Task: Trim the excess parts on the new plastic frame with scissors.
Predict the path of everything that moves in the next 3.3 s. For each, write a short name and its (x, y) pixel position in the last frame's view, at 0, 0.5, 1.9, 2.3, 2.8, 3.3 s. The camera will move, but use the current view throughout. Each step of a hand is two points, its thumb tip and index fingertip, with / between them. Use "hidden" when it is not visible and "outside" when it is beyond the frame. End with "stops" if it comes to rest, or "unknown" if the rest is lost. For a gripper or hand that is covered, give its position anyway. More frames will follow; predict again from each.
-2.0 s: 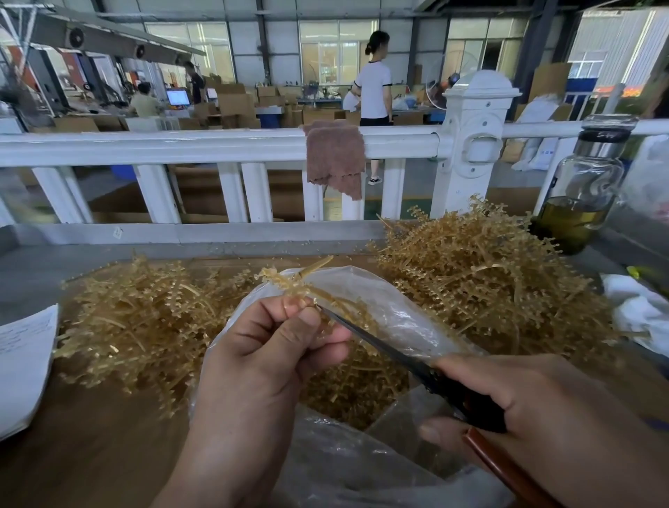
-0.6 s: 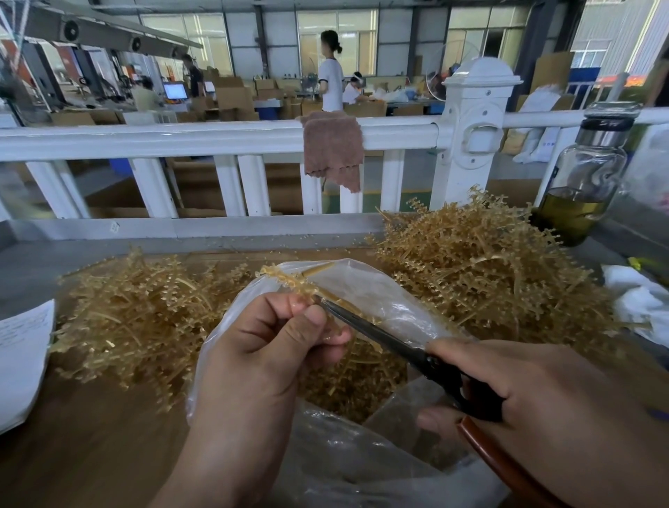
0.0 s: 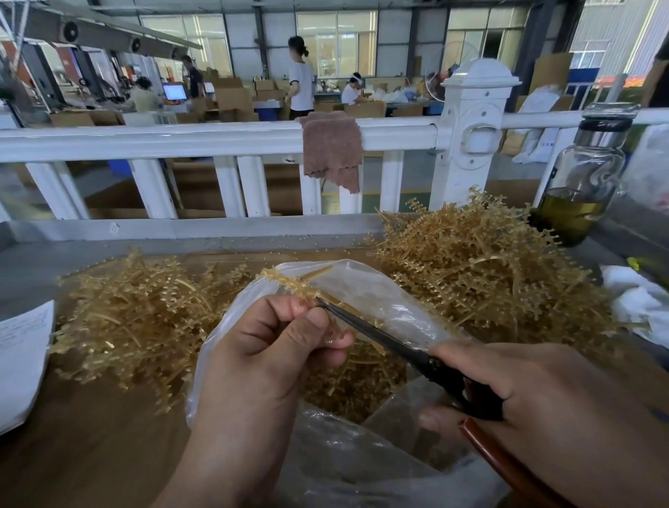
left hand: (322, 317)/(327, 323) (331, 321)/(321, 325) (311, 309)/(316, 314) (304, 307)/(314, 316) (307, 308)/(314, 319) (309, 312)/(316, 323)
right hand: (418, 416)/(419, 382) (422, 430)/(409, 369) (405, 415)/(400, 368) (403, 422)/(392, 355) (411, 417)/(406, 369) (418, 426)/(421, 392)

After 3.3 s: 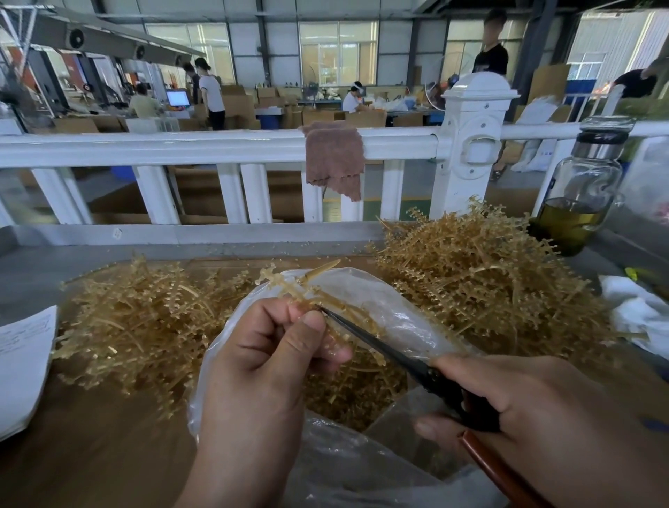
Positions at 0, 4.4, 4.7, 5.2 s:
black scissors with red-brown handles: (435, 378) (416, 373) (419, 375) (425, 366)
left hand: (313, 317)/(320, 328) (313, 316)/(303, 320) (314, 318)/(315, 314) (340, 328)/(326, 321)
right hand: (420, 430)/(422, 397) (387, 427)/(368, 347) (427, 463)/(389, 346) (405, 394)/(401, 357)

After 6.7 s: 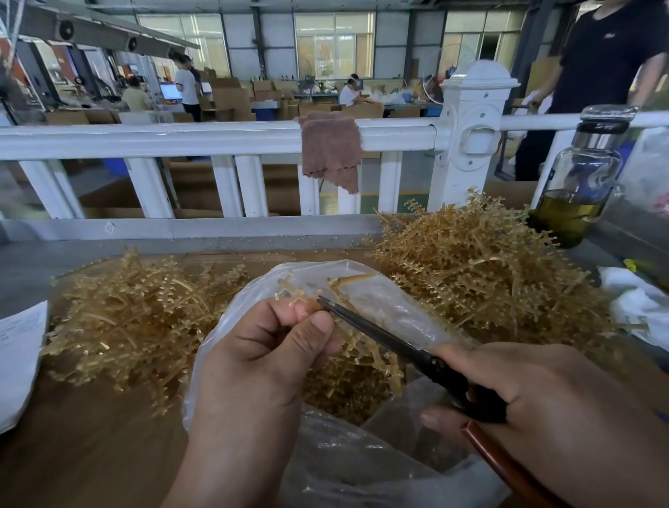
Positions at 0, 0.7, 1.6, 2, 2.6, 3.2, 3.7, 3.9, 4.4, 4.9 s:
black scissors with red-brown handles: (437, 368) (431, 367) (431, 369) (426, 370) (421, 369) (430, 364) (428, 368) (428, 368) stops
amber branched plastic frame: (341, 319) (336, 326) (339, 327) (336, 329) (331, 343) (330, 351) (343, 357) stops
left hand: (328, 325)/(316, 329) (334, 304)/(319, 312) (317, 315)/(318, 323) (315, 316)/(307, 322) (305, 297)/(316, 314) (312, 324)/(300, 323) (321, 314)/(312, 319) (318, 315)/(314, 316) (319, 318)/(317, 323) (316, 324)/(316, 323)
right hand: (427, 416)/(425, 390) (415, 426)/(409, 368) (413, 419)/(427, 398) (411, 426)/(414, 388) (403, 436)/(392, 368) (418, 426)/(398, 354) (421, 439)/(404, 353) (421, 434)/(405, 351) (412, 420)/(409, 360) (414, 426)/(406, 373)

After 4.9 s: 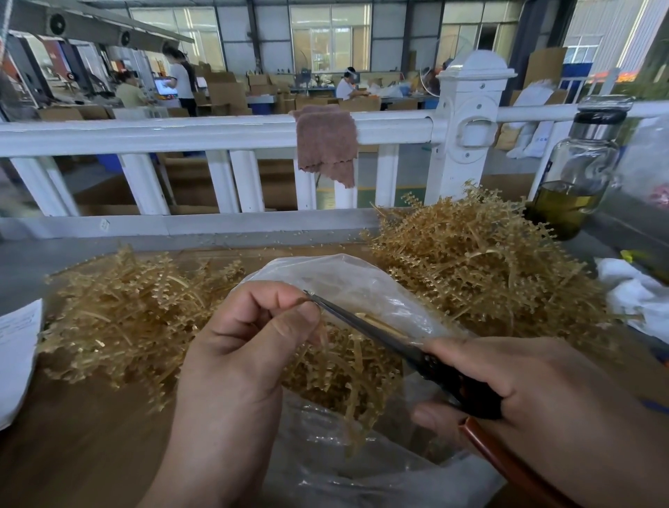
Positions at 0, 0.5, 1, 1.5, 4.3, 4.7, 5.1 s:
black scissors with red-brown handles: (431, 366) (433, 369) (440, 354) (460, 312) hidden (469, 322) (478, 330)
amber branched plastic frame: (341, 354) (345, 356) (342, 350) (369, 313) hidden hidden hidden
amber branched plastic frame: hidden hidden hidden hidden hidden (374, 418) (408, 409)
left hand: (313, 320)/(313, 319) (314, 317)/(316, 316) (303, 310)/(308, 319) (315, 311)/(311, 300) unknown
right hand: (412, 421)/(405, 368) (422, 417)/(434, 396) (429, 423)/(400, 347) (426, 362)/(414, 308) unknown

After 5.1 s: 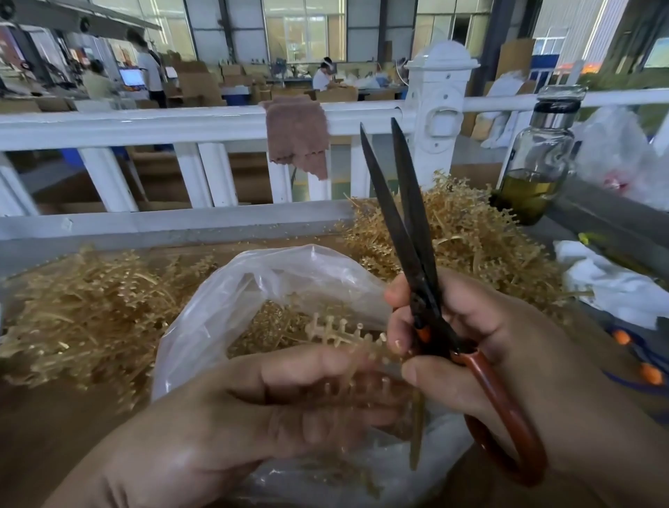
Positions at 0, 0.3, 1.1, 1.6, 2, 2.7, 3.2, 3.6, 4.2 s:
black scissors with red-brown handles: (424, 306) (401, 327) (420, 297) (388, 340) (389, 344) (395, 343) stops
amber branched plastic frame: (361, 382) (352, 384) (290, 313) (262, 299) (268, 299) (266, 299) (266, 301) stops
right hand: (391, 373)/(378, 306) (373, 383)/(354, 336) (376, 346)/(378, 284) (363, 404)/(362, 340) (380, 406)/(376, 356) (383, 394)/(388, 354) (383, 390)/(391, 361) stops

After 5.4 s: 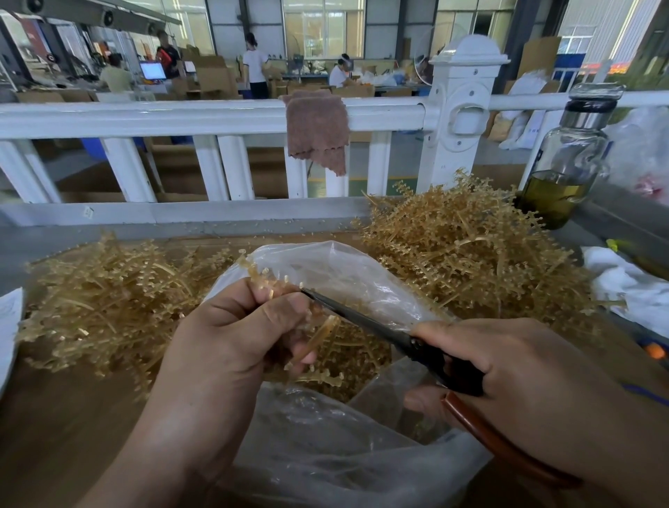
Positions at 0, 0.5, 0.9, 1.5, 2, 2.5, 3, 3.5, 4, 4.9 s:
amber branched plastic frame: (293, 302) (292, 301) (295, 300) (299, 301) (301, 305) (311, 302) (311, 301) (312, 303) (316, 306) (320, 307)
left hand: (325, 314)/(309, 311) (309, 311)/(298, 320) (311, 313)/(304, 318) (314, 313)/(306, 321) (313, 309)/(312, 319) (325, 306)/(294, 307) (303, 299)/(291, 304) (325, 305)/(299, 305) (317, 306)/(310, 310) (315, 306)/(311, 310)
right hand: (408, 404)/(409, 364) (408, 406)/(408, 361) (408, 401)/(409, 367) (415, 394)/(422, 372) (409, 400)/(429, 376) (415, 394)/(417, 355) (415, 396)/(412, 344) (416, 396)/(415, 351) (416, 397)/(410, 352) (423, 393)/(423, 369)

